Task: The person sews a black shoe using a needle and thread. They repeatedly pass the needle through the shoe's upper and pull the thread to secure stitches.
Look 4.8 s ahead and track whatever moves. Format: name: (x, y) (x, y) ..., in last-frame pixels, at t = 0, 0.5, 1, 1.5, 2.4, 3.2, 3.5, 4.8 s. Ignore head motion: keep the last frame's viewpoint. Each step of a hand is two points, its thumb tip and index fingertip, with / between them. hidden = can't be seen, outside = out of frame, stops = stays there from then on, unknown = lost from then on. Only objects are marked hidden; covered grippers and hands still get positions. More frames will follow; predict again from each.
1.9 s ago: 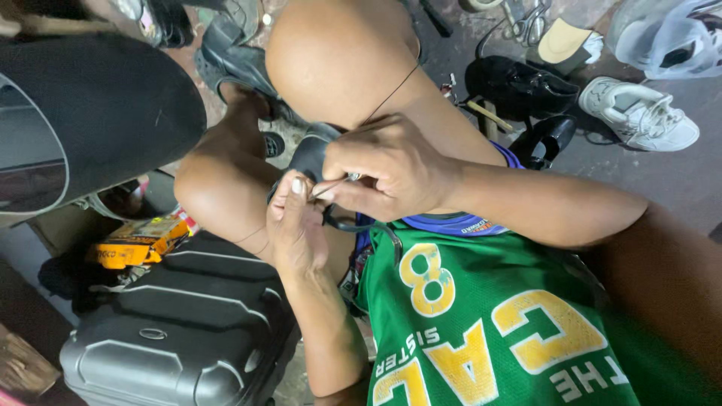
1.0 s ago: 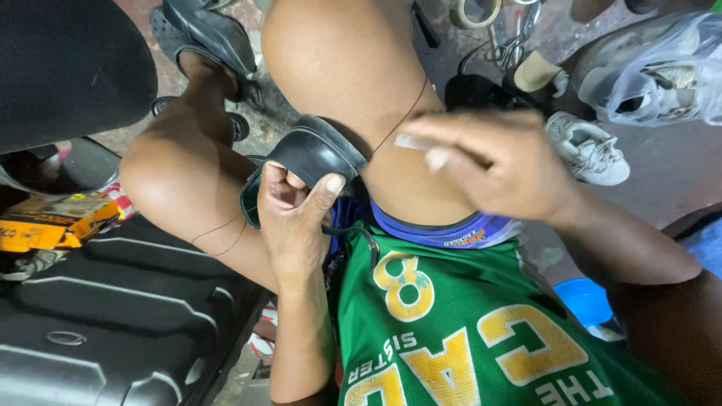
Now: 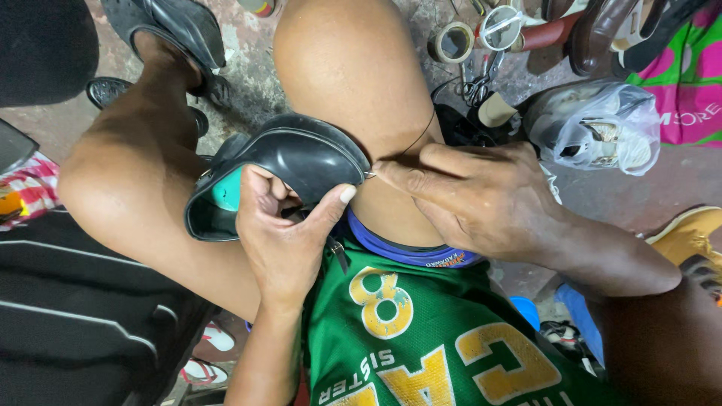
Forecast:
black shoe with teal insole: (276, 167) (277, 167) (281, 162) (288, 176) (300, 174) (328, 145) (335, 133) (287, 160)
brass-handled stitching awl: (377, 175) (373, 177) (402, 174) (431, 171) (469, 159) (411, 161) (408, 151) (403, 153)
black thread: (417, 138) (336, 184) (269, 222) (212, 254) (396, 180) hidden hidden hidden
left hand: (350, 185)/(303, 165) (363, 183)/(320, 167) (362, 172)/(317, 167) (161, 278)/(179, 281) (268, 257)/(257, 251) (349, 167)/(348, 183) (359, 158)/(369, 158) (310, 191)/(310, 195)
right hand: (415, 188)/(383, 164) (408, 182)/(379, 162) (377, 174)/(378, 159) (402, 179)/(401, 166) (437, 171)/(427, 153) (366, 187)/(347, 172) (339, 192)/(322, 178) (388, 169)/(435, 143)

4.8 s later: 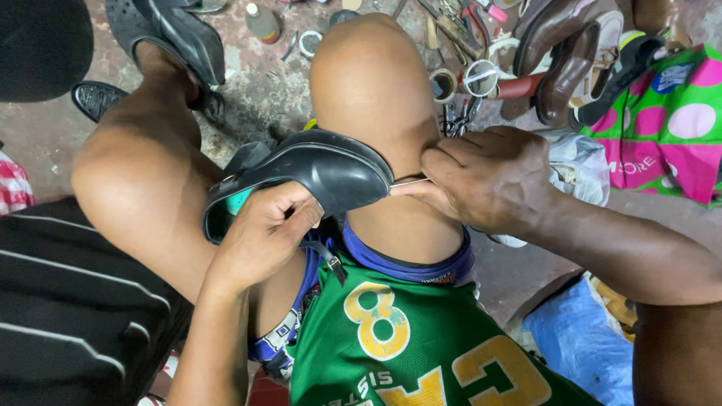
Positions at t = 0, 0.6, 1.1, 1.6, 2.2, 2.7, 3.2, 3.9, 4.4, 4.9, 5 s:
black shoe with teal insole: (299, 175) (299, 172) (301, 173) (298, 177) (296, 185) (296, 185) (296, 185) (296, 185) (296, 185) (312, 186) (314, 183)
brass-handled stitching awl: (417, 180) (418, 175) (402, 184) (414, 179) (433, 196) (452, 213) hidden hidden hidden (440, 200) (439, 195)
black thread: hidden hidden hidden (405, 184) (424, 183) hidden hidden (426, 218) (417, 216) (417, 199) (420, 189)
left hand: (319, 208)/(317, 212) (320, 201)/(317, 204) (319, 199)/(315, 208) (316, 202)/(318, 206) (404, 226)/(394, 208) (384, 218)/(379, 192) (430, 229)/(427, 168) (440, 235)/(408, 158) (405, 235)/(395, 187) (341, 232)/(323, 215) (325, 232)/(315, 222)
right hand: (401, 193)/(449, 174) (401, 189)/(443, 168) (397, 200)/(419, 178) (413, 198)/(446, 170) (437, 209)/(462, 196) (410, 212)/(421, 190) (417, 211)/(422, 191) (516, 132)/(494, 126) (439, 215)/(436, 175) (402, 218)/(417, 150) (395, 213)/(413, 147)

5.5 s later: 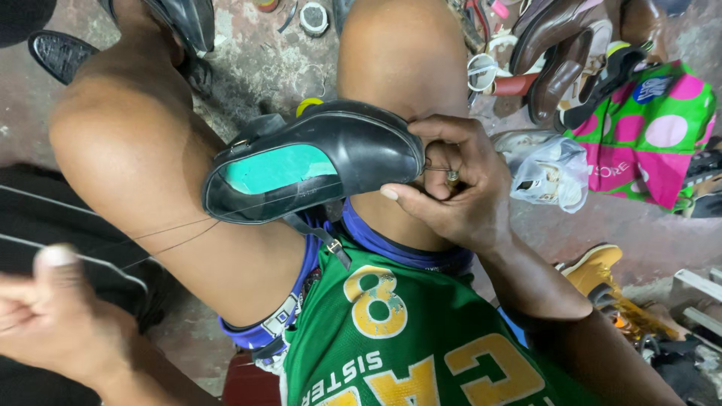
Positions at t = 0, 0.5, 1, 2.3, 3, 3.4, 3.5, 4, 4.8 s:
black shoe with teal insole: (316, 160) (321, 151) (324, 151) (307, 147) (312, 140) (306, 136) (307, 138) (303, 140) (302, 147)
brass-handled stitching awl: (450, 176) (454, 175) (460, 176) (442, 195) (517, 124) (492, 199) (469, 198) (428, 179) (410, 173)
black thread: (175, 239) (165, 229) (173, 225) (183, 225) (462, 149) (433, 194) (431, 185) (426, 179) hidden
left hand: (76, 239)/(72, 296) (291, 203)/(284, 184) (303, 170)/(292, 165) (330, 187)/(311, 194) (379, 180)/(361, 161) (362, 172)/(348, 152) (363, 173)/(349, 153) (368, 180)/(349, 154) (389, 184)/(357, 159)
right hand: (390, 187)/(420, 125) (395, 184)/(428, 121) (400, 195)/(432, 116) (399, 175)/(416, 182) (569, 88)/(520, 102) (459, 188)/(449, 168) (447, 190)/(439, 169) (446, 188)/(429, 164) (442, 179)/(423, 165)

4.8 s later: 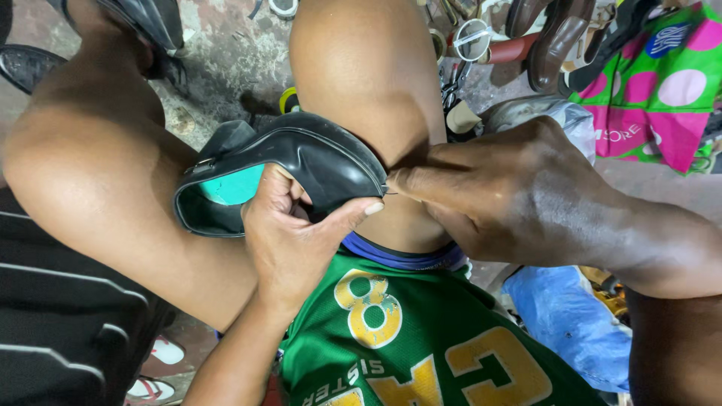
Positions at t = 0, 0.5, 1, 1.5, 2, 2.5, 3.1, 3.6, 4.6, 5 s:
black shoe with teal insole: (280, 167) (277, 154) (312, 158) (326, 143) (328, 145) (316, 153) (304, 152) (300, 155) (297, 151) (294, 154)
brass-handled stitching awl: (390, 191) (428, 184) (468, 178) (485, 164) (493, 167) (485, 169) (406, 176) (406, 173) (414, 179) (442, 148)
black thread: hidden hidden (180, 261) (146, 293) (148, 289) (418, 187) (410, 180) (407, 188) (420, 164) (426, 153)
left hand: (374, 198)/(336, 177) (368, 184)/(330, 169) (100, 304)/(108, 306) (281, 236)/(257, 224) (268, 242)/(249, 234) (238, 272)/(248, 261) (321, 192)/(321, 212) (317, 197)/(320, 211) (325, 197)/(331, 192) (318, 196)/(321, 206)
right hand: (426, 193)/(403, 181) (385, 179)/(391, 165) (434, 188)/(428, 166) (456, 170)/(447, 152) (459, 172)/(450, 153) (446, 175)/(438, 165) (427, 186)/(428, 174) (461, 192)/(427, 185) (413, 196)/(450, 177) (424, 181)/(495, 149)

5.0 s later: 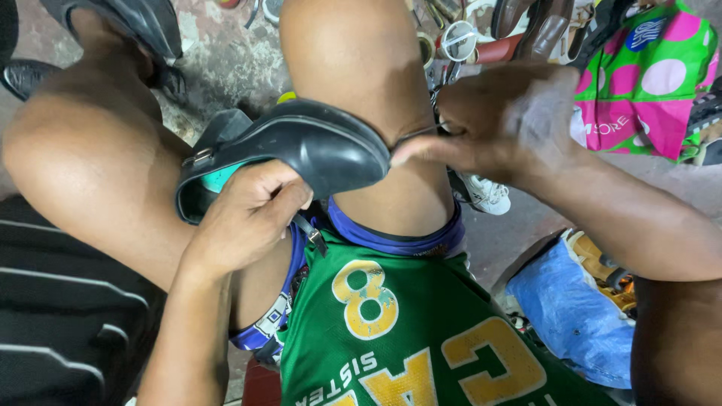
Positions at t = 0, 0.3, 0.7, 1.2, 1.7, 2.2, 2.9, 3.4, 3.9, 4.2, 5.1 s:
black shoe with teal insole: (284, 153) (276, 155) (314, 145) (314, 145) (314, 145) (314, 145) (314, 145) (312, 149) (313, 152) (313, 148) (276, 160)
brass-handled stitching awl: (423, 131) (449, 111) (435, 157) (450, 174) (496, 174) (634, 3) (489, 165) (430, 162) (423, 161) (427, 158) (422, 177)
black thread: (408, 136) (412, 138) (412, 157) (449, 125) (484, 95) (518, 67) (422, 162) (403, 169) (185, 252) (190, 243) (151, 253)
left hand: (305, 185)/(310, 196) (283, 183)/(289, 169) (389, 193)/(380, 175) (353, 151)/(340, 120) (422, 190)/(440, 148) (444, 210)/(414, 130) (331, 233)/(338, 208) (298, 213)/(290, 208) (83, 258)/(79, 308) (162, 230)/(140, 229) (269, 186)/(237, 229)
right hand: (408, 164)/(474, 130) (438, 125)/(481, 112) (431, 164)/(466, 156) (401, 198)/(411, 147) (448, 179)/(456, 162) (610, 11)/(615, 9) (500, 161)/(484, 120) (381, 188)/(403, 124) (377, 181)/(392, 119) (380, 181)/(397, 117) (392, 218)/(392, 136)

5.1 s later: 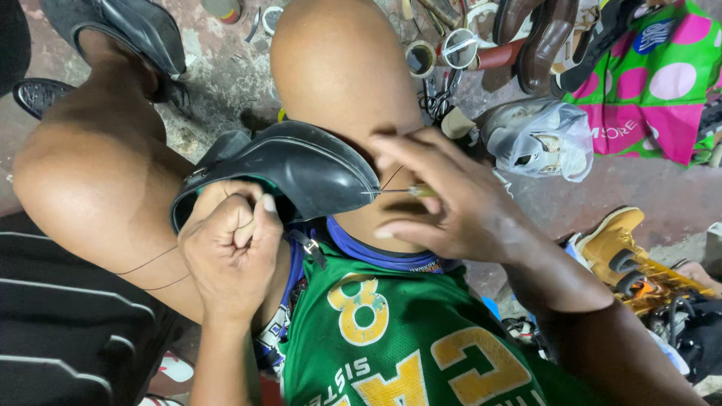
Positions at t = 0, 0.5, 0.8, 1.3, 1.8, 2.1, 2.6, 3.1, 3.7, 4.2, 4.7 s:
black shoe with teal insole: (279, 173) (280, 178) (293, 175) (265, 192) (258, 187) (259, 190) (269, 193) (278, 188) (299, 185) (319, 172) (314, 166)
brass-handled stitching awl: (417, 192) (408, 191) (401, 190) (457, 126) (376, 201) (375, 203) (372, 196) (365, 197) (394, 189) (440, 176) (458, 166)
black thread: (156, 271) (155, 271) (159, 268) (380, 166) (395, 141) (395, 141) (395, 141) (395, 141) (214, 254) (210, 273) (206, 296)
left hand: (269, 203)/(238, 245) (289, 210)/(275, 213) (299, 210)/(269, 240) (327, 211)/(316, 196) (332, 220)/(317, 198) (334, 219)/(317, 200) (353, 219)/(326, 192) (358, 208)/(325, 193) (193, 273)/(205, 275) (262, 264)/(228, 246) (219, 298)/(220, 288)
right hand: (389, 231)/(387, 153) (406, 198)/(412, 203) (364, 180)/(384, 187) (470, 100)/(446, 107) (402, 208)/(381, 192) (400, 208)/(382, 194) (441, 217)/(388, 185) (415, 199)/(378, 185) (394, 194)/(402, 187) (411, 192)/(402, 176) (431, 175)/(417, 164)

